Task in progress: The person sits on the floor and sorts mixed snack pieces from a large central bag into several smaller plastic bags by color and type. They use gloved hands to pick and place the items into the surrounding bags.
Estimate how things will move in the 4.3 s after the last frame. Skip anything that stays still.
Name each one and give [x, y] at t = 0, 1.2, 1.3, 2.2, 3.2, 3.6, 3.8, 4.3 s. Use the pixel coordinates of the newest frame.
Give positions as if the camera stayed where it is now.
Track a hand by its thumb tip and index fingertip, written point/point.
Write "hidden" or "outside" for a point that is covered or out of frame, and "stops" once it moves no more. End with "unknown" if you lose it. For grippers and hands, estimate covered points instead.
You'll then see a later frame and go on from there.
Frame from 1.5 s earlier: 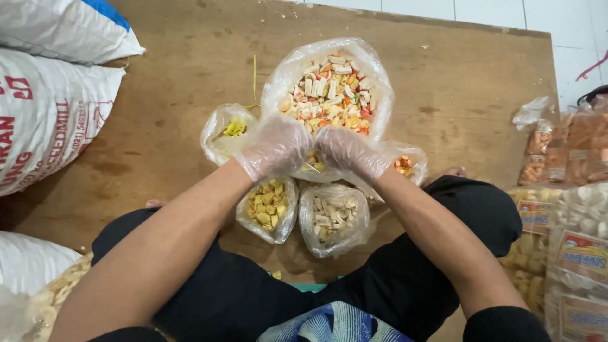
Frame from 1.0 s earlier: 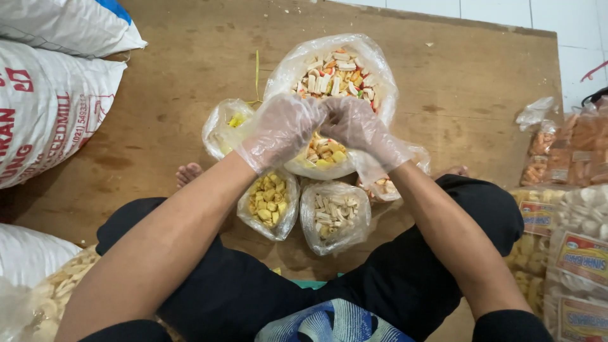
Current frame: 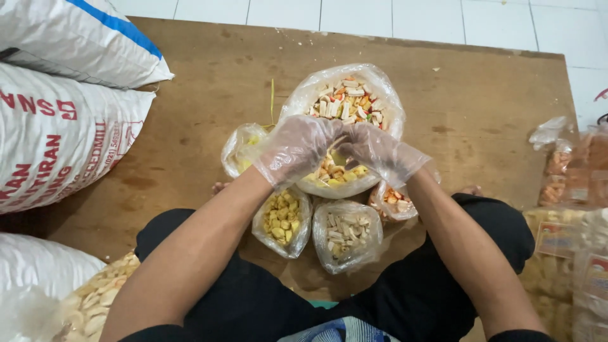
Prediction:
yellow snack piece: [336, 155] [334, 165] [336, 168] hidden hidden hidden hidden hidden
left hand: [328, 145]/[326, 147] [341, 171]/[310, 176] [343, 171]/[313, 178] [299, 222]/[269, 216] [320, 163]/[312, 162] [322, 166]/[314, 162] [323, 166]/[314, 161] [349, 142]/[340, 135]
right hand: [340, 150]/[330, 144] [335, 155]/[334, 159] [340, 157]/[337, 162] [343, 181]/[342, 182] [353, 179]/[350, 182] [341, 182]/[348, 184] [342, 189]/[348, 182] [361, 121]/[352, 125]

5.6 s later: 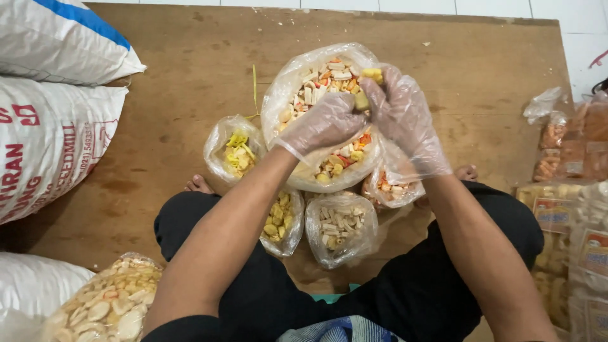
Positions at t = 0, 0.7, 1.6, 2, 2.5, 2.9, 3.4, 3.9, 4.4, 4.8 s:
bunch of yellow snack chunks: [368, 85] [368, 75] [375, 67] [373, 65] [360, 82] [346, 106] [342, 109] [320, 153] [316, 155] [313, 156]
left hand: [372, 120]/[364, 123] [350, 75]/[355, 93] [366, 86]/[371, 63] [363, 82]/[369, 49] [355, 90]/[367, 51] [343, 116]/[366, 77] [332, 125]/[344, 109] [311, 165]/[308, 153] [309, 164]/[299, 161] [298, 155]/[292, 148]
right hand: [359, 83]/[362, 83] [377, 69]/[359, 71] [387, 66]/[370, 76] [383, 64]/[367, 67] [370, 82]/[359, 75] [347, 95]/[343, 90] [315, 118]/[319, 111] [316, 174]/[317, 158] [299, 173]/[302, 161] [307, 171]/[301, 151]

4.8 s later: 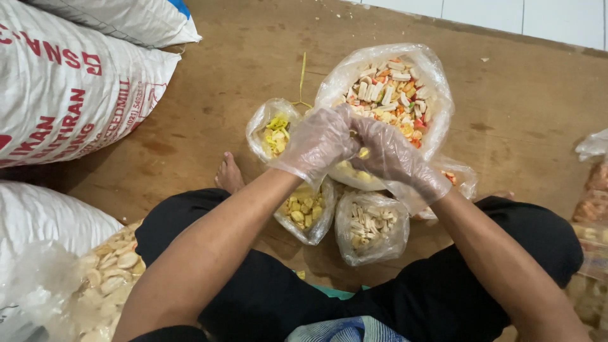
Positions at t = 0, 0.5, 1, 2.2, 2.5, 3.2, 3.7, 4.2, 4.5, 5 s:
yellow-green snack strip: hidden hidden hidden hidden hidden hidden hidden [370, 125] [382, 114] [393, 102]
left hand: [353, 147]/[346, 139] [330, 160]/[324, 163] [367, 140]/[363, 140] [391, 152]/[360, 152] [338, 160]/[330, 161] [316, 188]/[308, 177] [322, 193]/[310, 178] [353, 143]/[339, 135] [365, 125]/[350, 133] [377, 118]/[373, 125]
right hand: [351, 165]/[349, 145] [367, 152]/[360, 145] [356, 123]/[359, 126] [382, 136]/[365, 147] [361, 150]/[353, 166] [361, 156]/[362, 158] [368, 162]/[364, 159] [371, 128]/[368, 120] [375, 121]/[375, 111] [391, 103]/[388, 91]

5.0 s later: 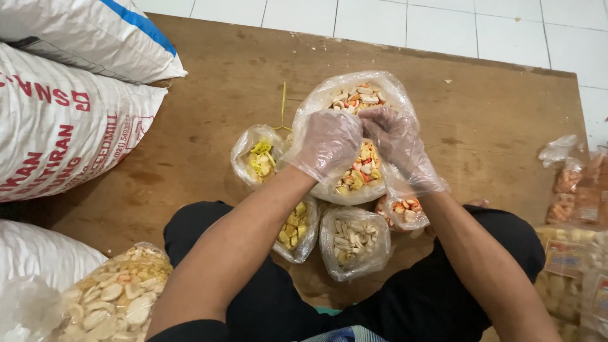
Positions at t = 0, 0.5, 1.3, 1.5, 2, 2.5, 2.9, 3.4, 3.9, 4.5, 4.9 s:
yellow-green snack strip: [359, 122] [368, 110] hidden hidden hidden hidden hidden hidden hidden hidden hidden
left hand: [350, 138]/[346, 144] [354, 123]/[350, 133] [380, 118]/[372, 127] [382, 115]/[387, 122] [381, 122]/[396, 125] [386, 128]/[387, 135] [361, 120]/[355, 131] [294, 126]/[291, 130] [322, 134]/[316, 143] [344, 161]/[344, 167] [346, 168]/[340, 164]
right hand: [359, 123]/[356, 113] [361, 119]/[365, 101] [390, 122]/[385, 143] [402, 112]/[394, 130] [403, 106]/[412, 131] [391, 105]/[402, 140] [368, 120]/[375, 154] [359, 133]/[367, 157] [364, 170]/[362, 164] [367, 168]/[362, 167] [354, 176]/[349, 167]

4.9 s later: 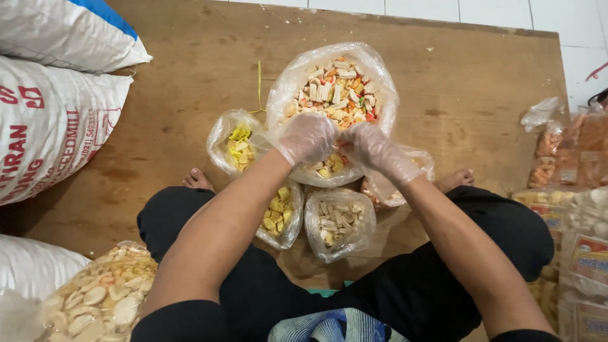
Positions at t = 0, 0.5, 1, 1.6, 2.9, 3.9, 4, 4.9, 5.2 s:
red snack piece: hidden [348, 119] [355, 94] [389, 93] hidden hidden hidden hidden hidden
left hand: [328, 148]/[321, 145] [345, 134]/[342, 137] [334, 113]/[341, 105] [335, 114]/[340, 109] [344, 107]/[356, 110] [357, 121]/[358, 121] [353, 119]/[350, 119] [338, 103]/[340, 119] [344, 109]/[343, 118]
right hand: [336, 157]/[330, 148] [330, 128]/[332, 110] [346, 96]/[347, 91] [391, 95]/[383, 91] [420, 159]/[411, 149] [347, 137]/[350, 118] [343, 139]/[347, 126] [351, 118]/[337, 115] [354, 132]/[368, 141]

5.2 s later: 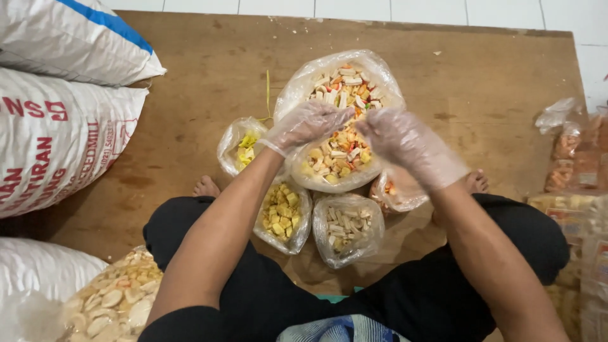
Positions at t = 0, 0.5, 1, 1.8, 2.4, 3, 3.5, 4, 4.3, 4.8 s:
small orange snack piece: hidden hidden hidden hidden hidden hidden [248, 124] [287, 120] [311, 117] hidden
left hand: [349, 116]/[349, 125] [333, 150]/[334, 147] [346, 153]/[344, 165] [335, 151]/[336, 165] [340, 150]/[336, 157] [329, 100]/[333, 119] [246, 115]/[234, 116] [285, 123]/[286, 132] [312, 127]/[322, 120] [340, 168]/[339, 165]
right hand: [360, 139]/[374, 147] [418, 175]/[429, 169] [380, 163]/[386, 158] [364, 136]/[363, 136] [394, 112]/[389, 109] [430, 152]/[433, 154] [428, 177]/[421, 176] [428, 162]/[401, 147] [429, 196]/[420, 148] [394, 208]/[391, 166]

